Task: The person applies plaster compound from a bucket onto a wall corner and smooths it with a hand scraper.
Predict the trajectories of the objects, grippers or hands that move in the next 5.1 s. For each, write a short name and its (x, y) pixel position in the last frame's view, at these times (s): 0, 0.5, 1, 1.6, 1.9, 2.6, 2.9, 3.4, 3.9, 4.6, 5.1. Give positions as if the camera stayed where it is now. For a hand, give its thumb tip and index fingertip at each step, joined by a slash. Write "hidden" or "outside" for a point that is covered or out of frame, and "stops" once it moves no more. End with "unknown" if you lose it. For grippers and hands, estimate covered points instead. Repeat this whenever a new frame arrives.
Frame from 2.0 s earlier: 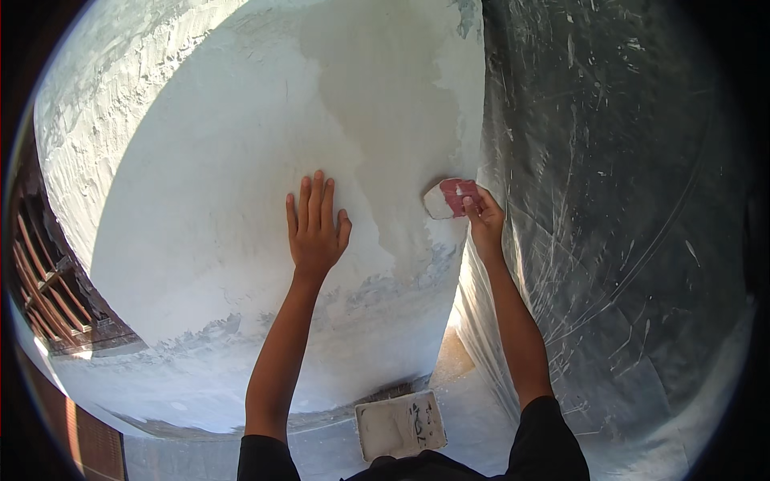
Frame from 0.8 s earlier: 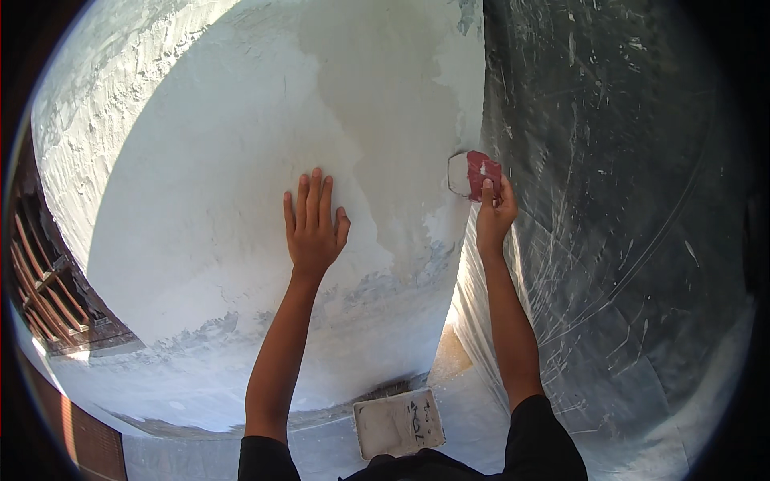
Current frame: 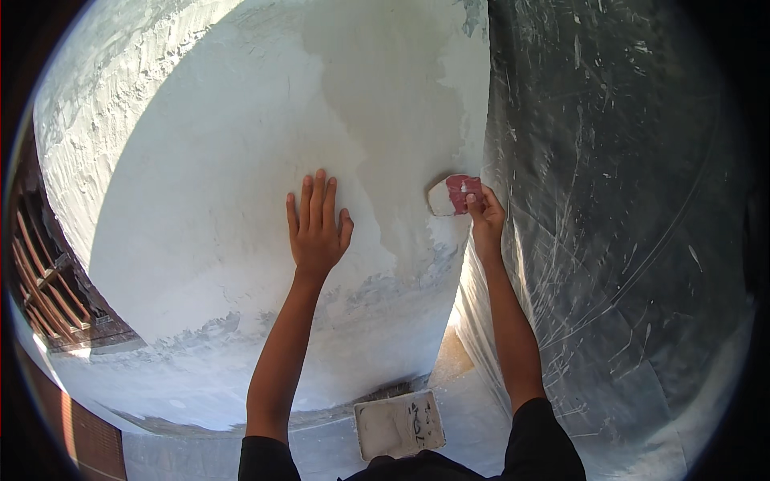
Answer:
red plastic hand scraper: (455, 195) (463, 179) (440, 184) (449, 195) (443, 193) (475, 175) (480, 179) (451, 195) (461, 200) (476, 197) (443, 189)
right hand: (468, 193)/(468, 182) (470, 184)/(472, 174) (459, 183)/(460, 173) (467, 197)/(469, 186) (463, 193)/(465, 182) (475, 183)/(479, 174) (486, 186)/(487, 178) (471, 196)/(474, 187) (481, 201)/(483, 191) (483, 202)/(483, 194) (461, 191)/(464, 182)

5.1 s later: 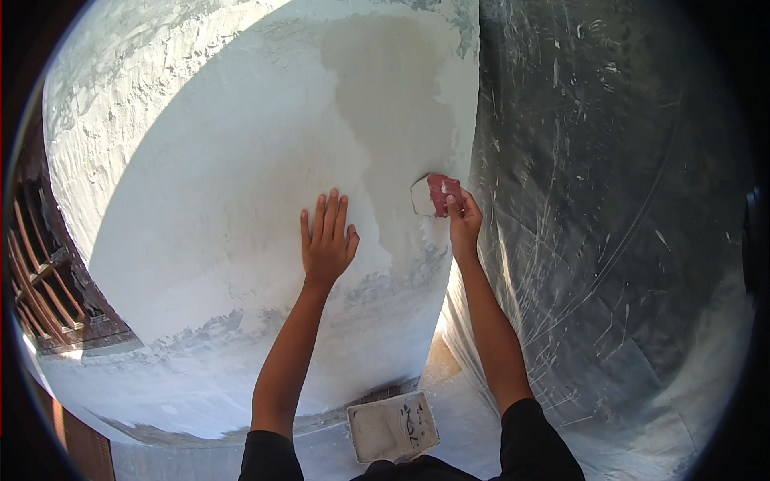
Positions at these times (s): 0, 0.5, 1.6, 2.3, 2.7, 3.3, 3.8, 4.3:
red plastic hand scraper: (436, 195) (457, 192) (468, 217) (410, 382) (412, 432) (377, 453) (373, 458) (388, 453)
left hand: (346, 227)/(341, 199) (349, 235)/(347, 207) (339, 272)/(343, 241) (348, 393)/(337, 373) (355, 444)/(345, 433) (356, 468)/(352, 462) (352, 471)/(348, 464) unknown
right hand: (452, 197)/(454, 188) (463, 196)/(464, 189) (477, 225)/(480, 219) (417, 379)/(416, 374) (418, 428)/(418, 423) (385, 451)/(379, 447) (380, 454)/(375, 452) (394, 448)/(389, 446)

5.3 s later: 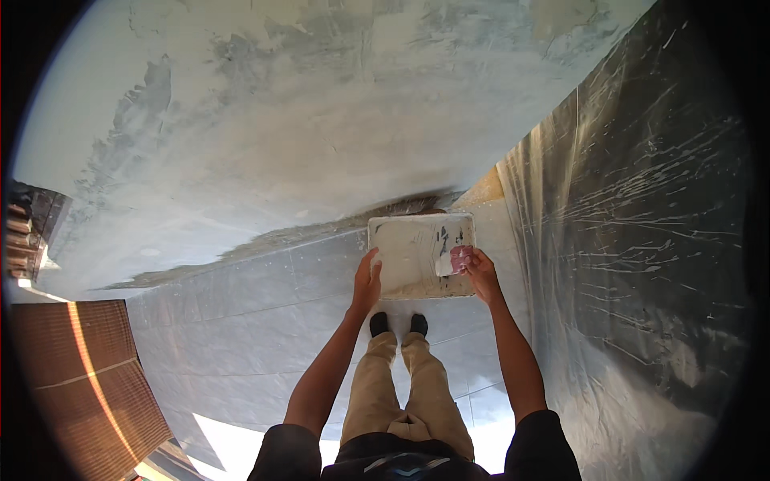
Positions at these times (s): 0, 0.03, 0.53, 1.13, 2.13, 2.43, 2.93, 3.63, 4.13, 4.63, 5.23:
red plastic hand scraper: (454, 261) (456, 259) (535, 182) (642, 50) outside outside (624, 31) hidden outside outside outside
left hand: (377, 263)/(374, 249) (378, 258)/(376, 244) (397, 155)/(403, 128) unknown
right hand: (465, 256)/(461, 250) (468, 254)/(464, 248) (548, 191)/(548, 177) (645, 67)/(650, 58) (600, 8)/outside (603, 21)/(602, 3) (637, 57)/(640, 44) unknown

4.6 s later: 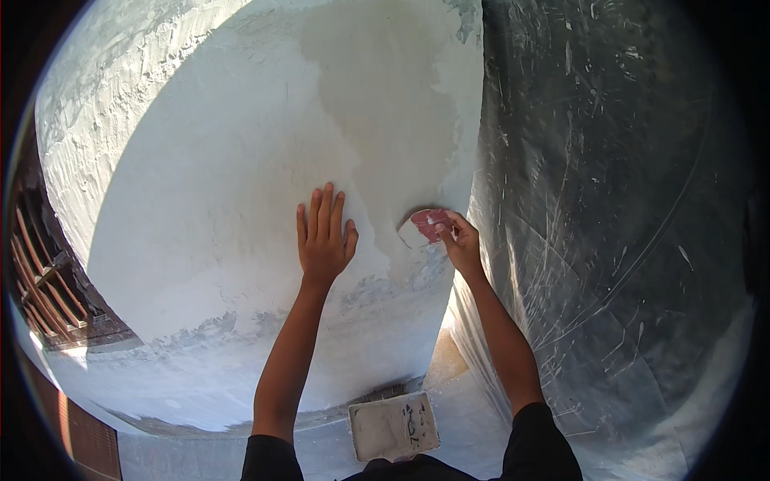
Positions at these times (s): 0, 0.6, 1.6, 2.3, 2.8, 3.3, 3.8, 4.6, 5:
red plastic hand scraper: (426, 227) (449, 216) (465, 204) (449, 216) (442, 225) (448, 227) (449, 228) (446, 219) (454, 217)
right hand: (441, 223)/(445, 209) (460, 218)/(464, 207) (472, 210)/(476, 199) (459, 218)/(464, 206) (458, 222)/(462, 211) (466, 226)/(467, 216) (463, 229)/(465, 218) (459, 219)/(462, 208) (459, 222)/(462, 212)

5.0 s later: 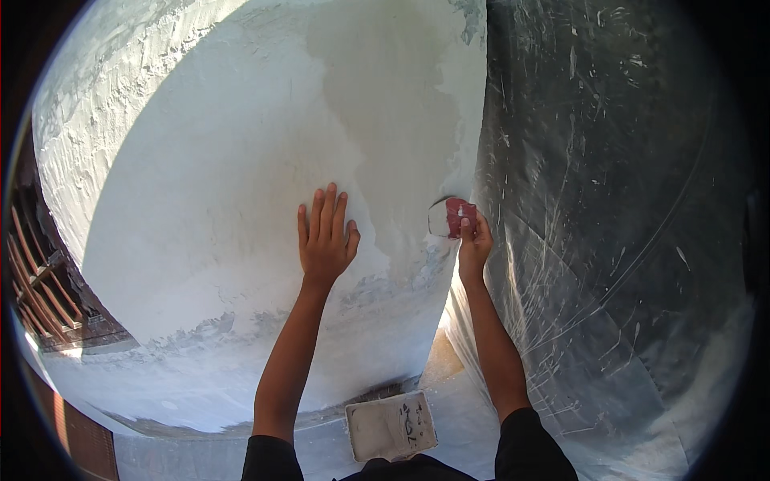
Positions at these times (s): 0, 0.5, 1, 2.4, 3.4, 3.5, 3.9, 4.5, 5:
red plastic hand scraper: (452, 218) (444, 229) (441, 231) (448, 221) (439, 229) (462, 222) (455, 228) (449, 228) (464, 219)

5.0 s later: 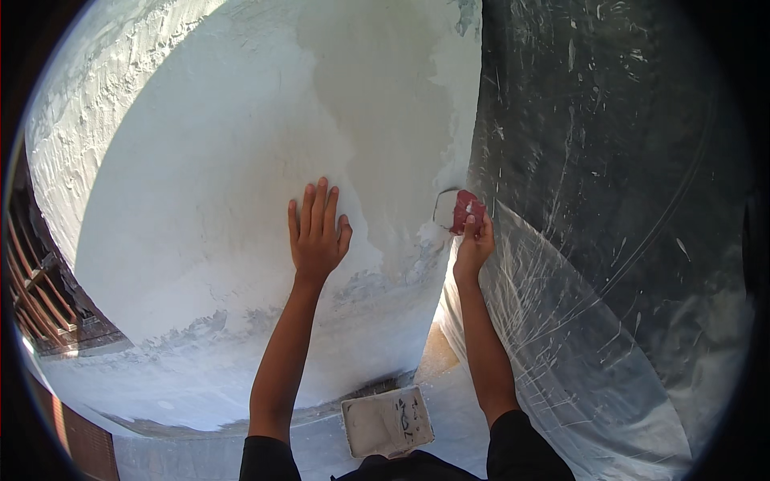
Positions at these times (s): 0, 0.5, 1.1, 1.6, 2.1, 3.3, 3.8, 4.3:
red plastic hand scraper: (460, 212) (459, 219) (442, 220) (447, 219) (412, 243) (438, 227) (446, 221) (445, 223)
right hand: (467, 218)/(469, 210) (470, 224)/(473, 214) (449, 228)/(453, 219) (448, 226)/(452, 217) (434, 240)/(437, 229) (456, 225)/(459, 216) stops

